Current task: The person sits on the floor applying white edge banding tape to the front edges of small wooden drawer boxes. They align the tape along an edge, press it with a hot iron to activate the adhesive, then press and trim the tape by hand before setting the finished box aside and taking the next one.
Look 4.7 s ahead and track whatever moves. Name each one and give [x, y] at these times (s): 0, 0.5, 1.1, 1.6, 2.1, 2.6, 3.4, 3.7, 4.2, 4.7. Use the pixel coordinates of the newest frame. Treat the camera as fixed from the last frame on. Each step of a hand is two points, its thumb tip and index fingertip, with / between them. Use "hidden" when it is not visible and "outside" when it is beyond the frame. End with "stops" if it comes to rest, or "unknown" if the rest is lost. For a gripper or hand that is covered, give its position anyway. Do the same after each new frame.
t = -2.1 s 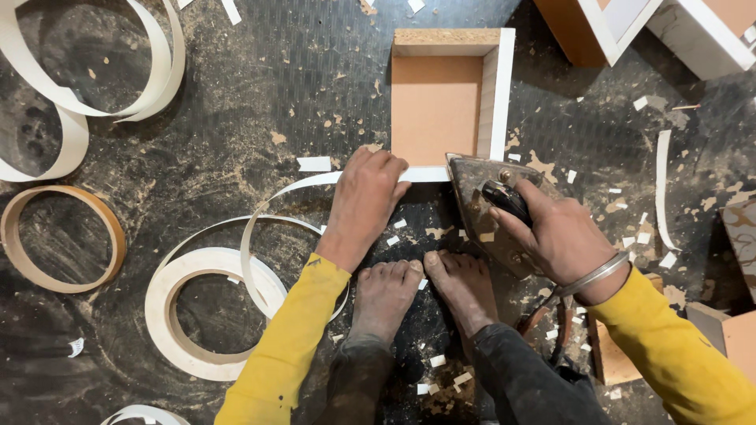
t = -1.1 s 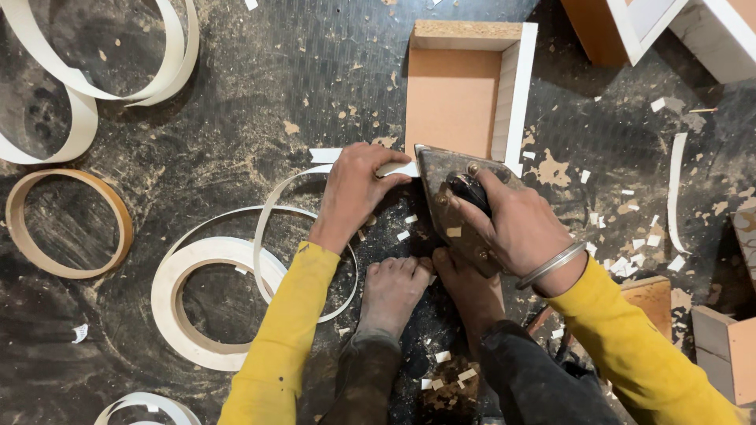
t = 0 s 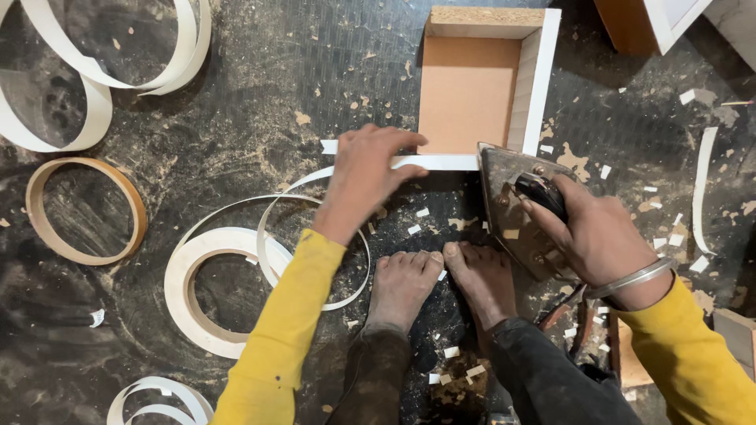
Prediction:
old metal clothes iron: [526, 207] [543, 212] [487, 195] [471, 191] [457, 184] [465, 181] [447, 173] [527, 184] [596, 197] [553, 186]
white edge banding strip unwinding from its roll: [279, 198] [278, 194] [277, 194] [272, 198] [272, 195] [275, 200] [274, 215] [303, 193] [284, 194] [288, 205]
left hand: [425, 175]/[422, 144] [429, 173]/[428, 157] [412, 177]/[401, 160] [394, 164]/[384, 158] [396, 164]/[384, 162] [393, 160]/[383, 158] [375, 160]/[366, 157] [335, 167]/[343, 143] [417, 262]/[422, 244] [401, 191]/[398, 179]
right hand: [531, 208]/[544, 180] [541, 214]/[555, 184] [484, 196]/[500, 177] [474, 189]/[495, 175] [440, 183]/[463, 166] [441, 186]/[465, 168] [398, 192]/[422, 178] [483, 182]/[498, 156] [544, 186]/[557, 157] [522, 182]/[534, 161]

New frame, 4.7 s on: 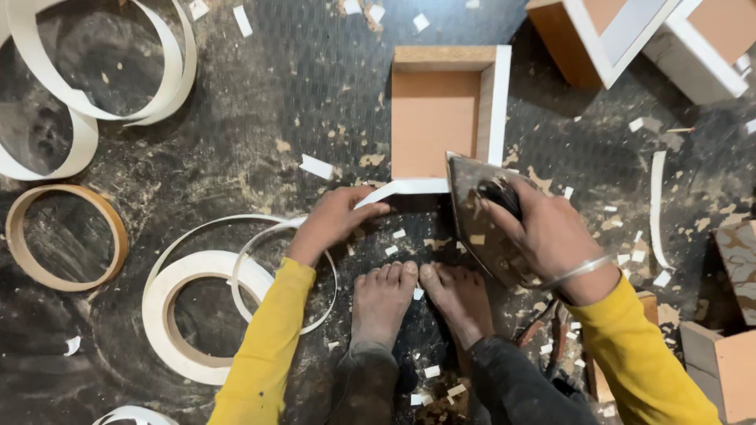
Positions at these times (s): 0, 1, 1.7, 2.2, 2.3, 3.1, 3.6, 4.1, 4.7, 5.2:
old metal clothes iron: [494, 215] [433, 201] [633, 322] [660, 359] stops
white edge banding strip unwinding from its roll: [272, 229] [264, 229] [265, 223] [264, 221] [262, 221] [261, 222] [259, 222] [257, 222] [265, 217] [269, 220]
left hand: [382, 214]/[379, 203] [375, 188]/[354, 188] [382, 191]/[388, 160] [401, 197]/[396, 177] [402, 198]/[397, 180] [406, 203]/[402, 182] [404, 202]/[400, 179] [401, 202]/[398, 180] [400, 196]/[395, 174] [403, 195]/[396, 174]
right hand: [491, 206]/[502, 185] [402, 209]/[430, 195] [653, 310]/[660, 303] [636, 308]/[687, 297] [568, 267]/[597, 226] [480, 198]/[475, 176] [475, 195]/[474, 177] [449, 216]/[454, 155] [415, 196]/[448, 126] [522, 148]/[528, 104]

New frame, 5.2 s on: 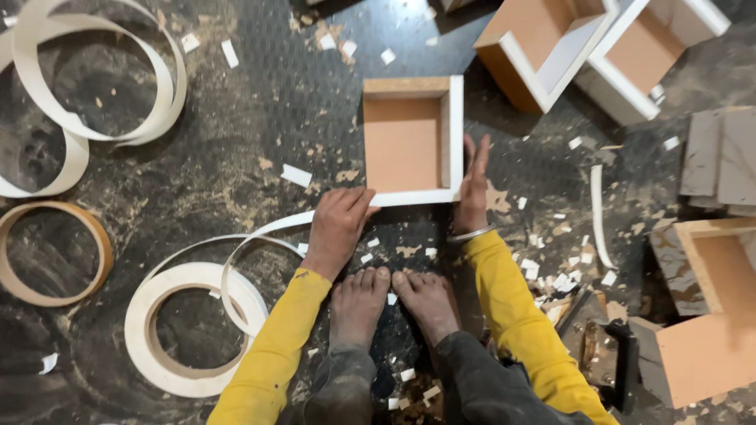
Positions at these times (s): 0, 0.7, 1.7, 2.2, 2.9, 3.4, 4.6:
left hand: [376, 210]/[370, 191] [394, 165]/[390, 148] [378, 153]/[374, 150] [368, 167]/[370, 155] [374, 167]/[377, 162] [377, 168]/[380, 168] [376, 170]/[378, 172]
right hand: [480, 166]/[485, 128] [431, 142]/[465, 115] [425, 143]/[457, 114] [424, 149]/[463, 114] [489, 145]/[469, 145] [468, 190]/[467, 189] [455, 189]/[462, 190]

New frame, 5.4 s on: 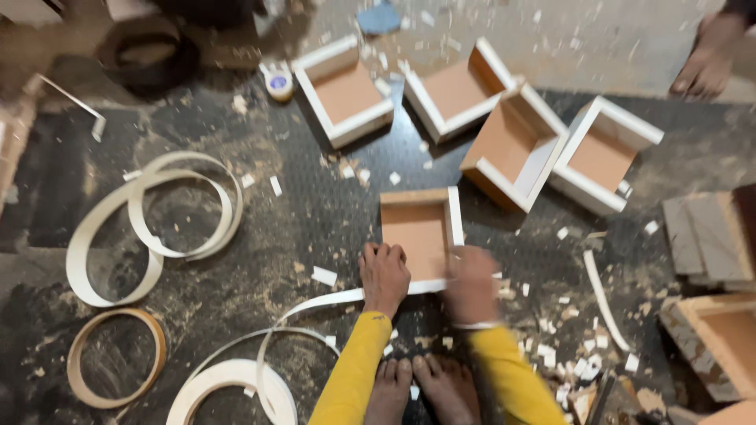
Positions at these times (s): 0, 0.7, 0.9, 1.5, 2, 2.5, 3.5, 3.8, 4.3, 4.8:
white edge banding strip unwinding from its roll: [278, 323] [278, 322] [280, 323] [274, 327] [276, 324] [278, 332] [258, 334] [258, 334] [258, 334] [263, 324]
left hand: [400, 257]/[400, 259] [394, 252]/[397, 252] [393, 252]/[397, 253] [386, 253]/[387, 251] [384, 262]/[373, 267] [388, 292]/[384, 289] [403, 393]/[408, 381] [406, 400]/[412, 382] [408, 395]/[415, 374] [349, 314]/[352, 296]
right hand: [448, 263]/[448, 251] [449, 256]/[475, 226] [453, 253]/[480, 225] [400, 237]/[416, 206] [462, 226]/[487, 204] [413, 296]/[412, 288] [436, 380]/[431, 357] [439, 424]/[435, 369] [430, 415]/[433, 359] [457, 258]/[484, 236]

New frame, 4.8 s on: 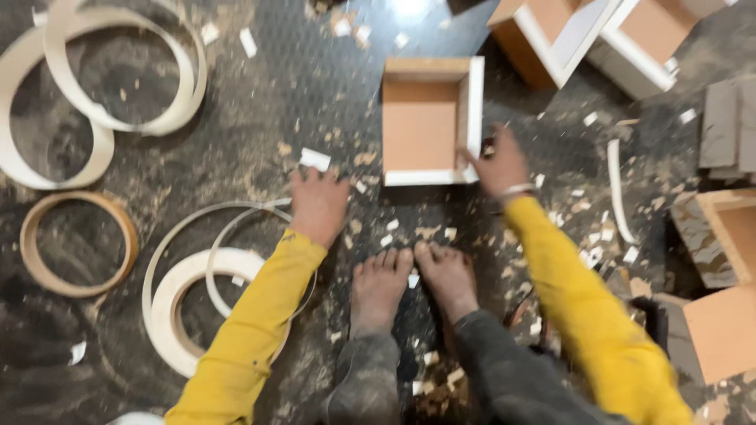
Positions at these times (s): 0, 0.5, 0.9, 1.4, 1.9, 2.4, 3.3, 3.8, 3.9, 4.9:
old metal clothes iron: [638, 325] [638, 325] [638, 325] [638, 325] [638, 325] [638, 325] [638, 325] [638, 325] [638, 325] [611, 335]
small wooden drawer box: [431, 120] [455, 132] [447, 121] [429, 121] stops
white edge banding strip unwinding from its roll: [246, 213] [233, 227] [267, 237] [296, 232] [294, 195] [298, 198] [305, 203] stops
left hand: [340, 205]/[343, 186] [304, 168]/[302, 167] [362, 175]/[357, 171] [424, 179]/[435, 157] [450, 189]/[459, 174] [449, 190]/[457, 174] [440, 194]/[437, 185] [433, 193]/[439, 184] stops
right hand: [464, 145]/[496, 121] [420, 118]/[454, 78] [402, 189]/[420, 142] [428, 194]/[440, 159] [465, 193]/[471, 168] [464, 192]/[468, 176] [469, 192]/[473, 176] [465, 195]/[468, 177] [464, 194]/[466, 177] [629, 326]/[636, 333]

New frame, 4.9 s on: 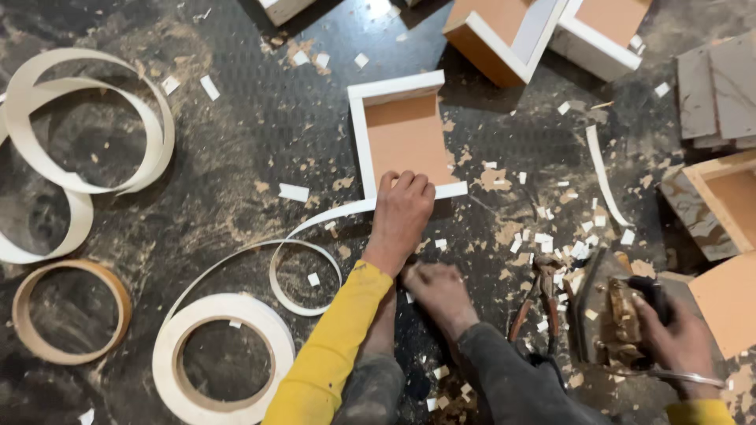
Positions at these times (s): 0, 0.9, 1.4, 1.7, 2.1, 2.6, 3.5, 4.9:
old metal clothes iron: [620, 316] [494, 214] [476, 211] [460, 215] [439, 216] [422, 216] [419, 219] [411, 197]
white edge banding strip unwinding from its roll: [292, 234] [292, 236] [289, 236] [286, 237] [280, 237] [279, 238] [260, 230] [250, 236]
left hand: [419, 204]/[426, 196] [430, 199]/[428, 194] [404, 210]/[398, 197] [402, 208]/[399, 195] [384, 212]/[382, 199] [368, 210]/[359, 200] [359, 214]/[363, 200] [344, 215]/[346, 208]
right hand: [637, 305]/[646, 310] [495, 198]/[524, 191] [483, 203]/[507, 193] [463, 205]/[491, 197] [441, 209]/[469, 204] [424, 213]/[451, 202] [423, 225]/[439, 198] [402, 221]/[414, 191]

